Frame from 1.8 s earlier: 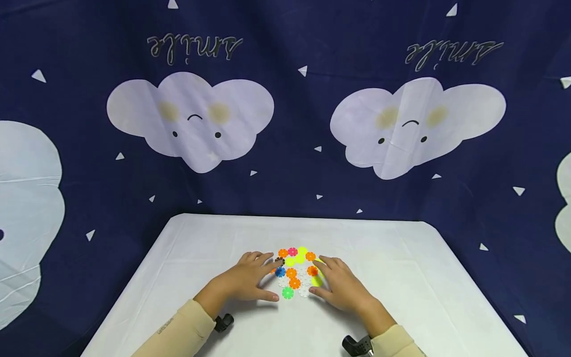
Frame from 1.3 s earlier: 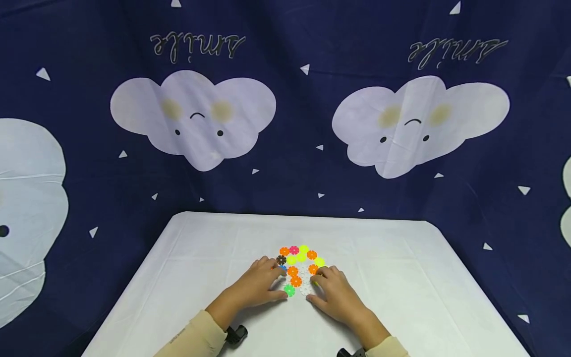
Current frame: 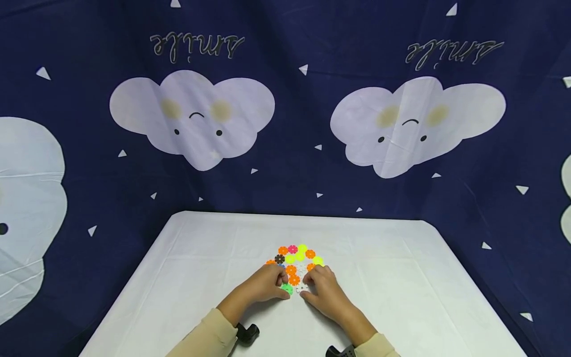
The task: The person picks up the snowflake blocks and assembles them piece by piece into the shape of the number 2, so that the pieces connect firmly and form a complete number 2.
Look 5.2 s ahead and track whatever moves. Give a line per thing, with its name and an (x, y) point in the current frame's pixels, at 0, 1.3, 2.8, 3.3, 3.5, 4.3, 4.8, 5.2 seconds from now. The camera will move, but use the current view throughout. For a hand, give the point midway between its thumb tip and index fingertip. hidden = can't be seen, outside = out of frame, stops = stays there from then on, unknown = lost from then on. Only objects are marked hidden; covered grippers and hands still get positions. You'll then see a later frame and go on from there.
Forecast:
green snowflake block: (287, 289) (287, 289) (295, 282) (296, 278) (294, 278) (288, 272) stops
white snowflake block: (302, 289) (300, 290) (302, 283) (302, 280) (300, 279) (295, 275) stops
left hand: (287, 293) (289, 293) (296, 284) (297, 281) (296, 279) (290, 275) stops
right hand: (303, 289) (303, 289) (305, 280) (305, 277) (306, 277) (320, 278) stops

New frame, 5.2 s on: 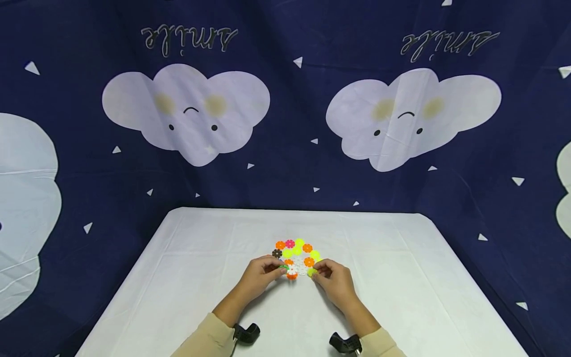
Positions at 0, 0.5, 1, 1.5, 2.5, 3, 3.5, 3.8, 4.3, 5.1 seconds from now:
green snowflake block: (285, 267) (285, 268) (286, 268) (286, 270) (278, 273) (275, 271) (274, 268) stops
yellow snowflake block: (312, 272) (305, 270) (304, 270) (301, 271) (296, 273) (292, 271) (291, 268) stops
right hand: (314, 273) (308, 271) (307, 271) (304, 273) (299, 275) (305, 270) (303, 272) (303, 272) stops

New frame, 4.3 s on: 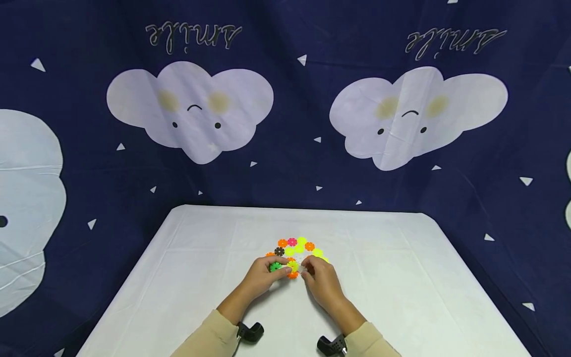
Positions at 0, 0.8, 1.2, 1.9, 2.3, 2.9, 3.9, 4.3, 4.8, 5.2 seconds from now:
right hand: (303, 270) (301, 268) (300, 269) (299, 271) (298, 271) (297, 271) (297, 269) (297, 275) (293, 277) (294, 279)

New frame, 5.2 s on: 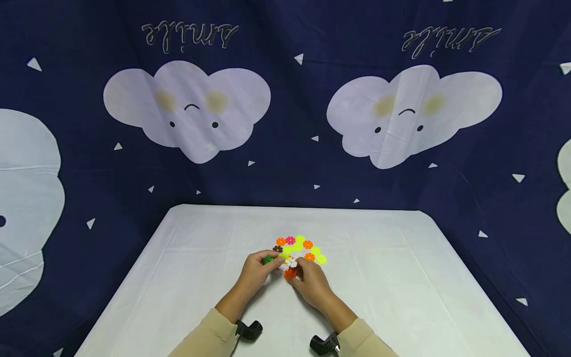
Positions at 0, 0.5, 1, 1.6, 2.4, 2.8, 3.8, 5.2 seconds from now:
green snowflake block: (267, 260) (266, 260) (264, 258) (265, 261) (266, 262) (266, 259) (264, 254) (255, 249)
yellow snowflake block: (284, 257) (282, 255) (280, 254) (282, 257) (282, 258) (283, 254) (280, 251) (271, 247)
white snowflake block: (291, 262) (290, 260) (288, 259) (290, 261) (290, 264) (290, 259) (286, 257) (278, 253)
orange snowflake block: (290, 274) (298, 267) (298, 263) (298, 263) (297, 265) (297, 262) (292, 262) (286, 259)
right hand: (291, 277) (299, 269) (300, 265) (299, 266) (298, 268) (299, 264) (294, 265) (318, 254)

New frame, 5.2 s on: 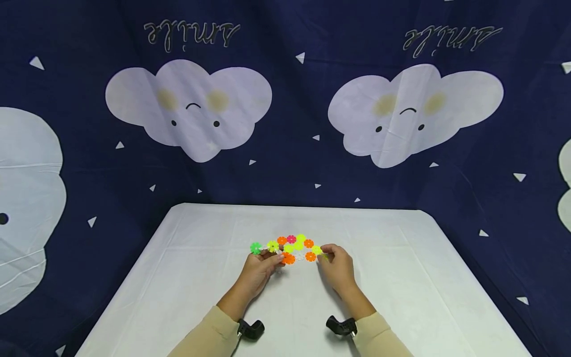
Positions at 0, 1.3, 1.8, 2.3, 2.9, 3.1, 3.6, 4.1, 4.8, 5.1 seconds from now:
yellow snowflake block: (321, 256) (290, 267) (290, 264) (289, 263) (288, 262) (289, 261) (289, 261) (286, 265) hidden hidden
right hand: (319, 253) (292, 267) (292, 264) (293, 264) (289, 266) (289, 266) (289, 265) (286, 268) (309, 259) (310, 256)

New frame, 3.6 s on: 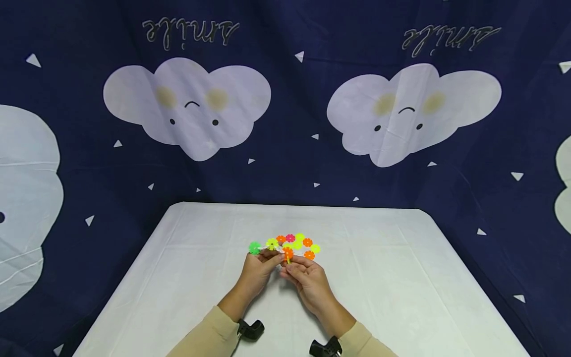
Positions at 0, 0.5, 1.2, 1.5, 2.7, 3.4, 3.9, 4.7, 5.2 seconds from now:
orange snowflake block: (310, 255) (310, 255) (310, 255) (309, 255) (289, 271) (286, 271) (287, 270) stops
right hand: (288, 263) (285, 267) (307, 257) (309, 255) (289, 271) stops

